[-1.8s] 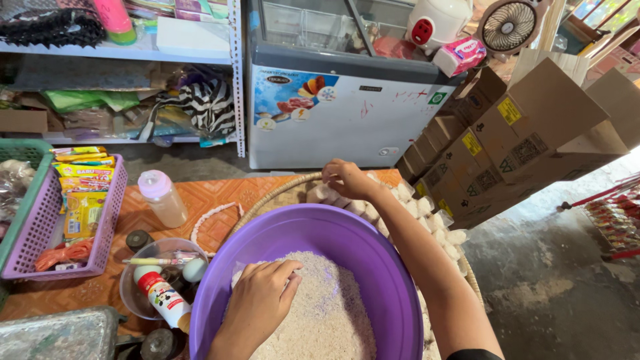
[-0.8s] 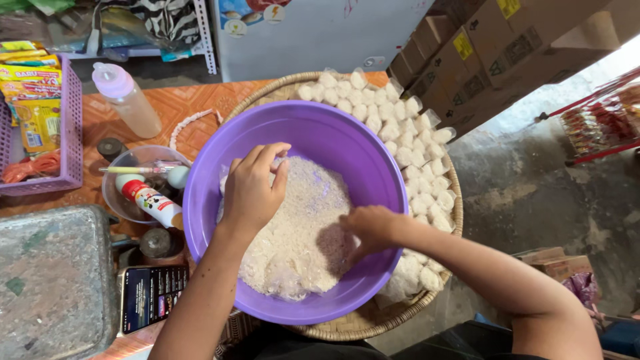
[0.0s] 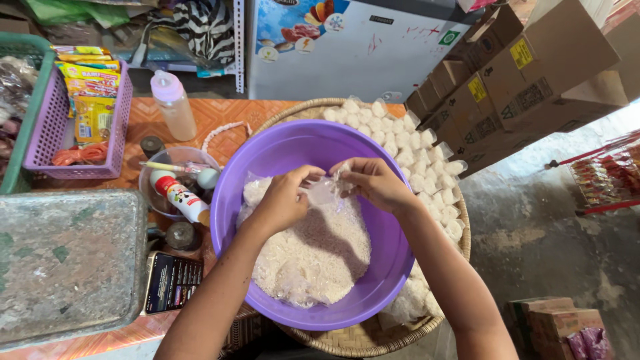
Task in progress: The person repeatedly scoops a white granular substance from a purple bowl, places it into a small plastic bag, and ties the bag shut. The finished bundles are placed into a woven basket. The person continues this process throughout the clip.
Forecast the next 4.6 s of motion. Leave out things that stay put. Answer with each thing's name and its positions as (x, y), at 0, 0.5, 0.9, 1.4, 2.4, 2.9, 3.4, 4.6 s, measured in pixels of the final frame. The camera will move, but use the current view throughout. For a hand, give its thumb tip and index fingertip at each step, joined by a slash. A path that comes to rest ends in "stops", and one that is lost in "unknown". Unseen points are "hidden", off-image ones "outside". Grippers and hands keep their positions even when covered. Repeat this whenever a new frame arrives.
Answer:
small clear plastic bag: (324, 192) (323, 180) hidden hidden (312, 200) (310, 199) (306, 199) (308, 194)
left hand: (303, 195)/(322, 175) (311, 175)/(309, 163) (294, 186)/(299, 182) (289, 194)/(298, 191) (305, 196)/(313, 192) (304, 199)/(309, 192) (305, 198)/(308, 189) (300, 194)/(307, 186)
right hand: (343, 174)/(332, 173) (336, 163)/(322, 164) (334, 239)/(332, 234) (333, 190)/(327, 202) (321, 193)/(315, 199) (337, 174)/(324, 181) (328, 176)/(317, 170) (337, 171)/(326, 173)

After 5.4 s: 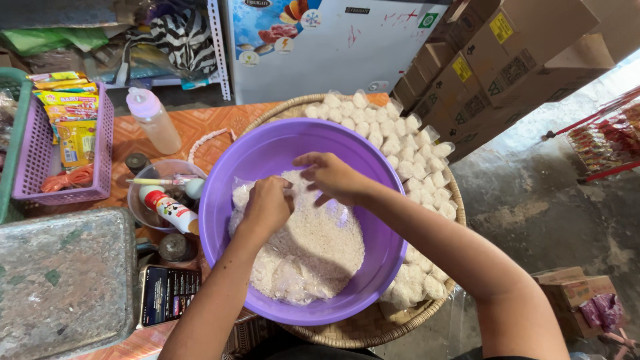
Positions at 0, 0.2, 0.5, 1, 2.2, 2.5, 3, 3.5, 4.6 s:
small clear plastic bag: (290, 197) (290, 194) (288, 194) (294, 192) (297, 191) (308, 183) (312, 176) (311, 181) (328, 103)
left hand: (287, 197)/(291, 187) (285, 194)/(290, 185) (283, 192)/(290, 185) (288, 192)/(293, 186) (290, 186)/(297, 178) (319, 199)/(313, 167) (328, 204)/(318, 188) (323, 203)/(317, 188) (311, 191)/(310, 174)
right hand: (308, 174)/(298, 164) (317, 197)/(321, 194) (308, 254)/(296, 239) (315, 174)/(305, 180) (304, 191)/(303, 188) (326, 182)/(322, 178) (334, 175)/(332, 173) (331, 187)/(329, 180) (334, 82)/(341, 83)

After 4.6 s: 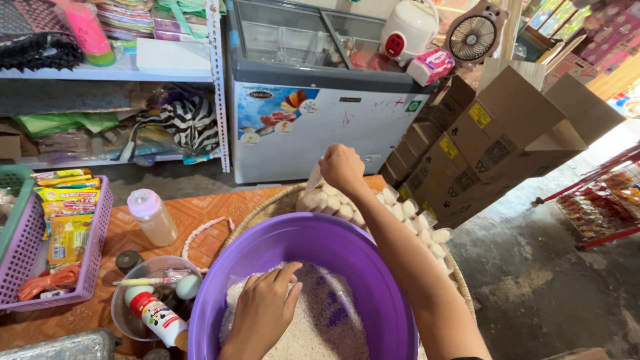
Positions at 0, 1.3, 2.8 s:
small clear plastic bag: (316, 182) (299, 199) hidden
left hand: (298, 285)/(297, 265) (264, 267)/(257, 247) (279, 278)/(277, 275)
right hand: (322, 162)/(328, 163) (303, 185)/(298, 182) (291, 265)/(289, 260)

